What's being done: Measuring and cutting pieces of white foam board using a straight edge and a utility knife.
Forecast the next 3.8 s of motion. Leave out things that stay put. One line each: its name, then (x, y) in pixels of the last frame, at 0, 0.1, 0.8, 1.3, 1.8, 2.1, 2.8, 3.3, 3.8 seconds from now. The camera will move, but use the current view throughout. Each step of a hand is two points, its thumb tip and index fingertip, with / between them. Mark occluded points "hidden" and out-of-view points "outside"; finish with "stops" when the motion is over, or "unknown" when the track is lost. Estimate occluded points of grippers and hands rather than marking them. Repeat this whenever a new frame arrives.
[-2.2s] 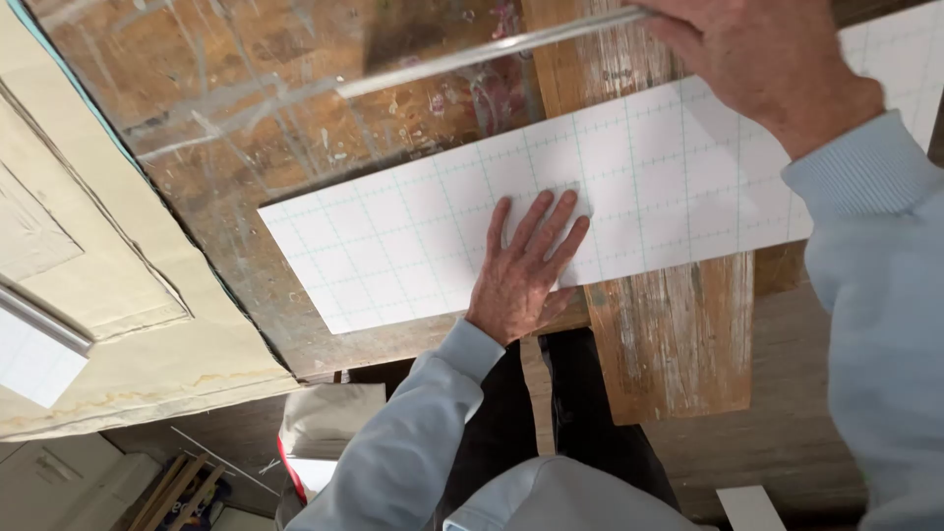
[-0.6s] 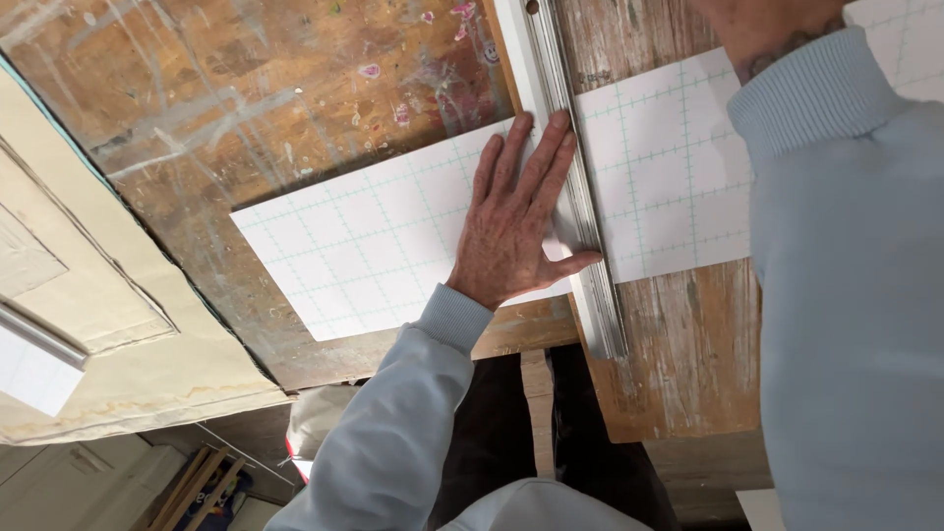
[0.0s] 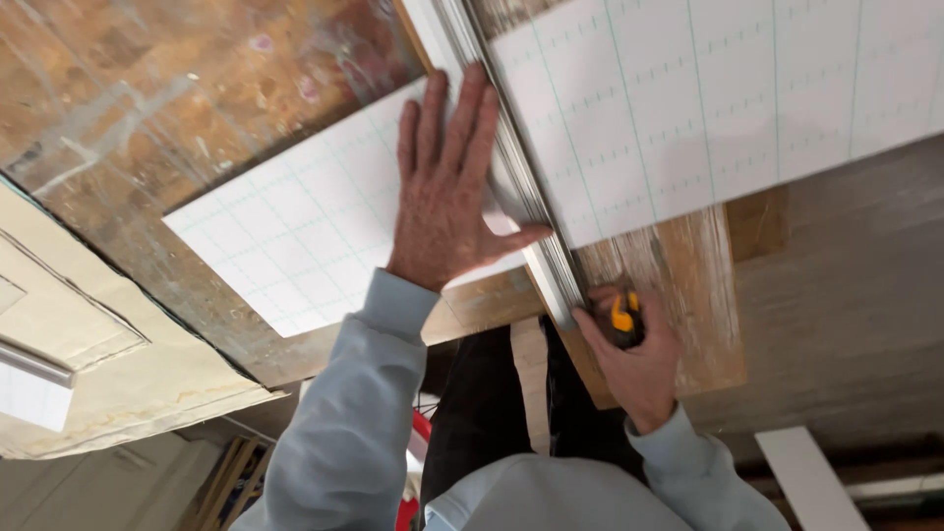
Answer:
metal straight edge: (501, 162) (510, 168) (520, 176) (508, 159) (515, 156) (518, 161) (513, 169) (519, 171) (521, 175)
yellow and black utility knife: (625, 314) (625, 314) (629, 306) (625, 310) (625, 312) (621, 314) (645, 324) (608, 320) (599, 316)
left hand: (555, 242)/(485, 95) (555, 239)/(488, 94) (551, 246)/(490, 99) (558, 258)/(485, 97) (556, 267)/(480, 99) stops
right hand: (580, 313)/(609, 304) (579, 310)/(610, 302) (581, 310)/(610, 296) (578, 310)/(604, 298) (574, 312)/(599, 297) (571, 313)/(597, 296) (611, 334)/(639, 300) (595, 336)/(615, 289) (590, 332)/(606, 285)

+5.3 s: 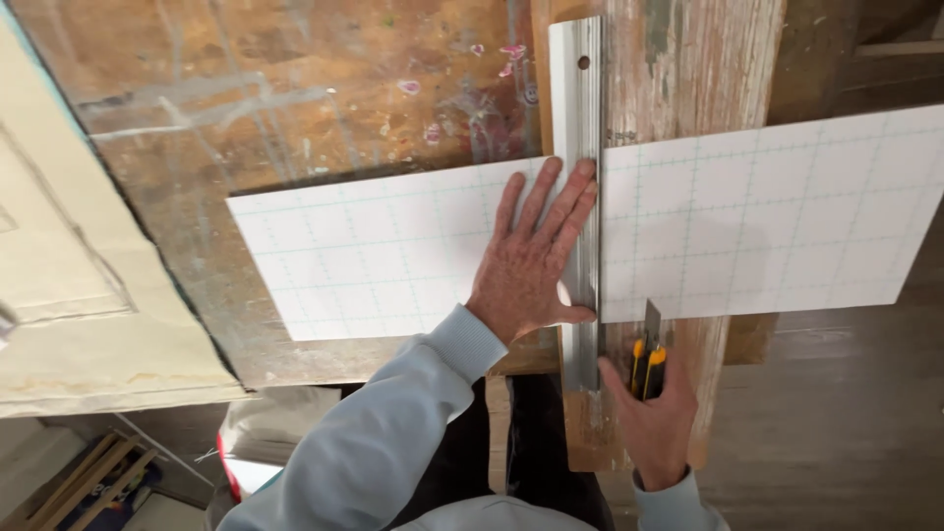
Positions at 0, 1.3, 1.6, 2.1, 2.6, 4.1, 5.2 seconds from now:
metal straight edge: (583, 214) (582, 290) (581, 290) (583, 280) (579, 281) (580, 282) (580, 300)
yellow and black utility knife: (647, 358) (627, 426) (629, 427) (631, 423) (636, 416) stops
left hand: (593, 329)/(587, 182) (588, 204)/(592, 120) (589, 204)/(591, 127) (590, 198)/(598, 131) (587, 197)/(590, 147) (587, 201)/(571, 133) (588, 206)/(583, 177)
right hand: (604, 361)/(635, 349) (594, 418)/(611, 404) (594, 416)/(610, 404) (594, 410)/(614, 405) stops

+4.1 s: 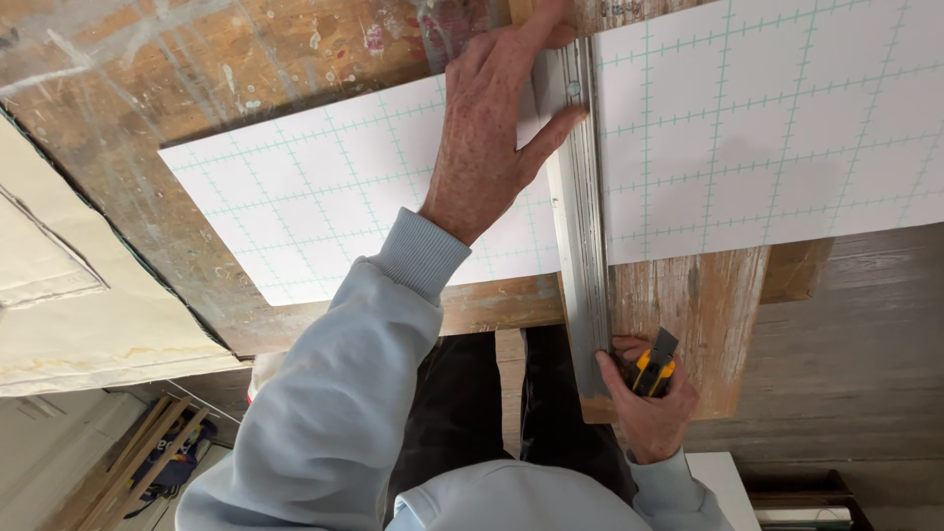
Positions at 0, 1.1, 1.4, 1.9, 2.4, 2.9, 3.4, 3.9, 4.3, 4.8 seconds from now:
metal straight edge: (581, 221) (587, 236) (580, 239) (589, 239) (595, 240) (584, 233) (581, 231) (583, 230) (582, 230) (598, 246)
left hand: (583, 117)/(550, 18) (583, 123)/(572, 83) (587, 128)/(572, 111) (576, 126)/(569, 104) (583, 123)/(579, 97) (590, 136)/(578, 97) (592, 137)/(570, 64) (588, 138)/(574, 84) (590, 137)/(577, 91) (550, 110)/(530, 35)

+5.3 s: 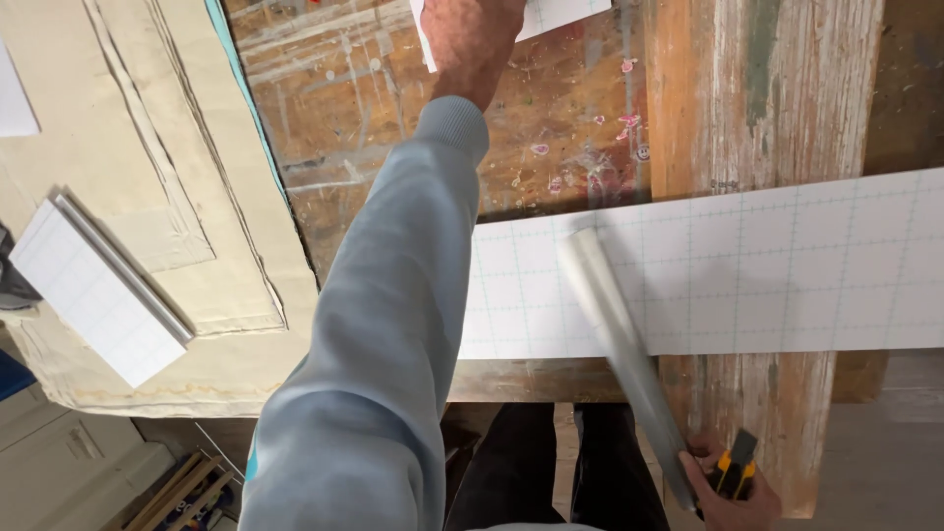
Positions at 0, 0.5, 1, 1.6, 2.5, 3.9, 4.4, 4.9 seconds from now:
metal straight edge: (625, 354) (516, 405) (493, 381) (507, 372) stops
yellow and black utility knife: (735, 469) (614, 420) (582, 390) (645, 368) outside outside outside outside
short white gridded foam board piece: (538, 10) (538, 10) (538, 10) outside (903, 309) outside outside outside
black pencil with red cap: hidden (328, 75) (306, 79) stops
left hand: outside (318, 105)/(314, 88) (485, 72)/outside outside (748, 387)/(784, 381) outside outside outside
right hand: (689, 455)/(702, 458) (603, 431)/(602, 405) (575, 396)/(578, 375) (622, 360)/(627, 343) outside outside outside (943, 346)/outside

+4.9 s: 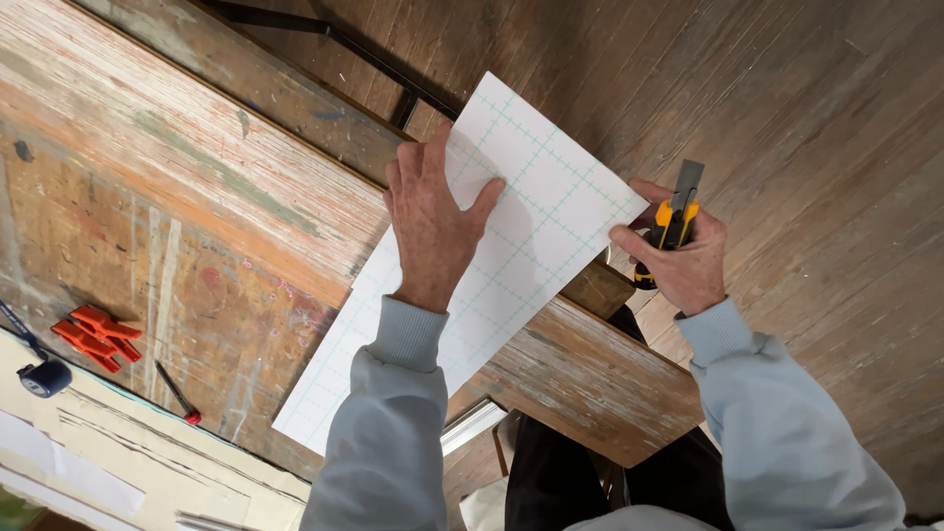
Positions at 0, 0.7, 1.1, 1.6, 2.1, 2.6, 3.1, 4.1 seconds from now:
yellow and black utility knife: (673, 223) (678, 219) (685, 215) (696, 243) (732, 237) (705, 247) (706, 248) (700, 231)
short white gridded foam board piece: (499, 230) (505, 233) (507, 223) (530, 203) (544, 209) (576, 174) (526, 219) (525, 211)
left hand: (500, 188)/(446, 123) (504, 189)/(448, 134) (476, 234)/(391, 189) (490, 229)/(406, 199) (501, 215)/(421, 195) (477, 245)/(401, 221) (481, 277)/(402, 250) (496, 262)/(404, 229)
right hand: (615, 231)/(632, 187) (622, 230)/(637, 189) (631, 227)/(651, 186) (662, 213)/(675, 204) (709, 189)/(717, 206) (679, 203)/(685, 196) (677, 204)/(683, 199) (659, 215)/(673, 168)

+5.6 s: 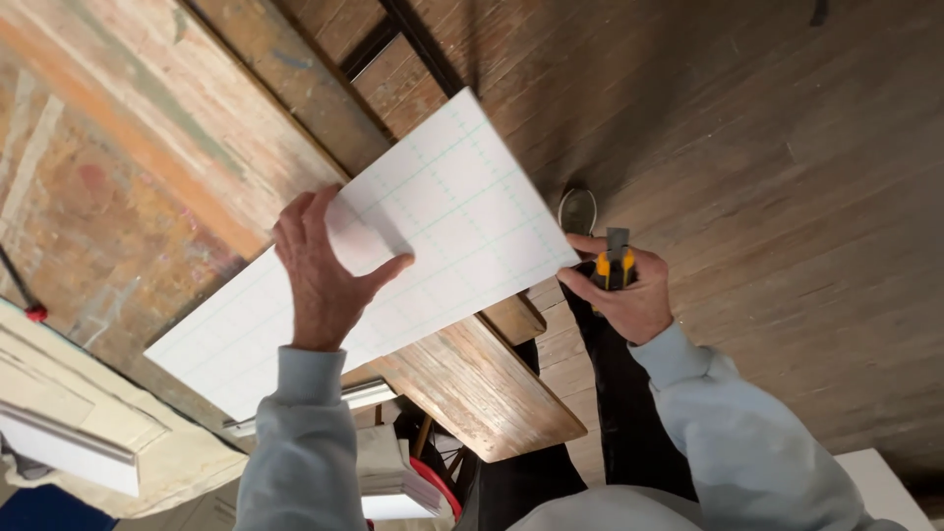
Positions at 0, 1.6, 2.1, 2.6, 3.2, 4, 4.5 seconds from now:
yellow and black utility knife: (615, 267) hidden (550, 193) (562, 96) (410, 103) (400, 76) (402, 100)
short white gridded foam board piece: (435, 229) (352, 282) (425, 212) (429, 228) (429, 234) (410, 226) (416, 239)
left hand: (408, 261)/(333, 191) (350, 274)/(305, 239) (413, 244)/(374, 208) (435, 248)/(367, 222) (429, 241)/(376, 226) (429, 240)/(407, 308) (439, 241)/(433, 317)

